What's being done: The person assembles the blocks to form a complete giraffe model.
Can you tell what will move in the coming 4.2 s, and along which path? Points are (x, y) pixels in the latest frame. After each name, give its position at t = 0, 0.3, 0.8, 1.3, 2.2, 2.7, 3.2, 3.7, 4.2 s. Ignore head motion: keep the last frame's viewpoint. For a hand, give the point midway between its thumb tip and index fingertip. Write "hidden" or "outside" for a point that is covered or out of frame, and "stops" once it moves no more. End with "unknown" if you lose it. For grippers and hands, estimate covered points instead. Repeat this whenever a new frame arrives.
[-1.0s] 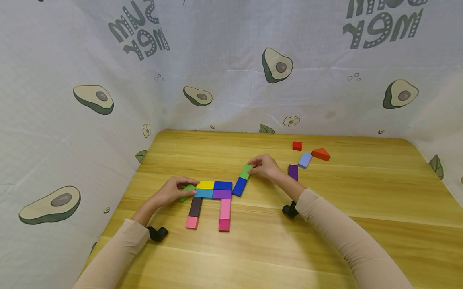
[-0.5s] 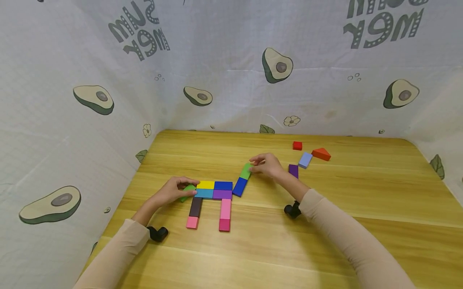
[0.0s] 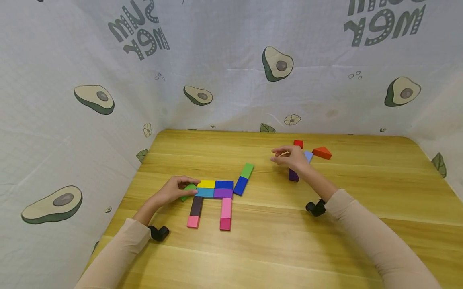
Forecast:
dark purple rectangular block: (294, 175) (294, 175) (294, 175) (294, 172) (289, 171) (286, 171) (279, 168) (273, 166) (269, 164)
right hand: (281, 155) (294, 157) (302, 163) (302, 166) (301, 168) (297, 168) (292, 165) (285, 163) (281, 161)

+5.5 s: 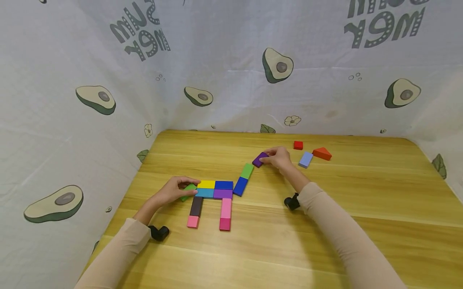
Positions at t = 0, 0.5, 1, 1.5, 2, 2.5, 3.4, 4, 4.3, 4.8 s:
right hand: (271, 156) (268, 155) (265, 155) (265, 156) (264, 155) (264, 155) (270, 151) (301, 150) (312, 152) (319, 156)

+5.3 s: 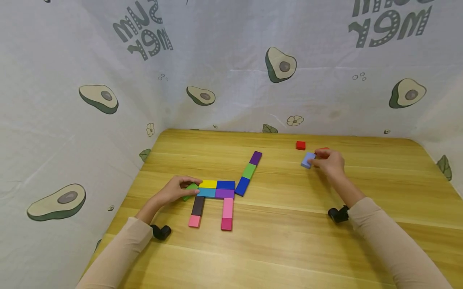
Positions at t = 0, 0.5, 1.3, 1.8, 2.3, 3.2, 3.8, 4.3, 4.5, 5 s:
light blue rectangular block: (308, 160) (308, 160) (304, 160) (296, 158) (286, 156) (277, 152) (271, 149) (267, 148) (266, 147) (263, 146)
right hand: (322, 156) (321, 157) (315, 158) (308, 156) (298, 153) (288, 149) (282, 146) (277, 144) (276, 144) (273, 144)

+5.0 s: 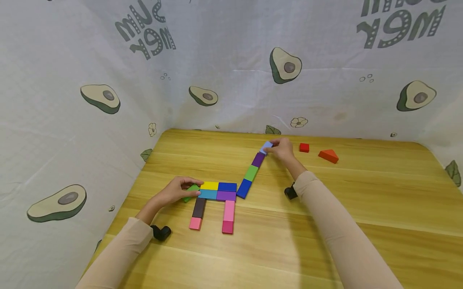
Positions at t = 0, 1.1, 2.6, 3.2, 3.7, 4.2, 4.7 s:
right hand: (276, 146) (274, 146) (282, 141) (304, 137) (313, 141) (315, 146) (315, 147)

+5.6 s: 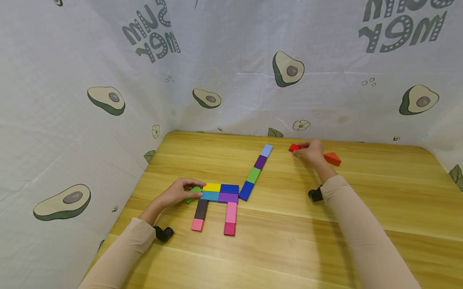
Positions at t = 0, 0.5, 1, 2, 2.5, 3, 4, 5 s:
small red square block: (294, 148) (288, 147) (283, 146) (274, 142) stops
right hand: (305, 149) (300, 147) (295, 145) (287, 142) (284, 142) (283, 142) (283, 142) (292, 137)

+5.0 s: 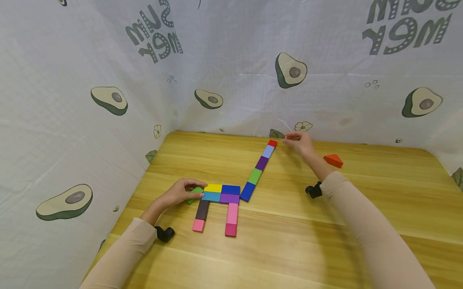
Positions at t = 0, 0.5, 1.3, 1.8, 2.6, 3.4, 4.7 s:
orange triangular block: (333, 160) (333, 160) (333, 160) (332, 160) (322, 158) (300, 152) (283, 148)
right hand: (294, 138) (322, 143) (342, 154) (345, 158) (335, 156) (312, 152) (294, 147)

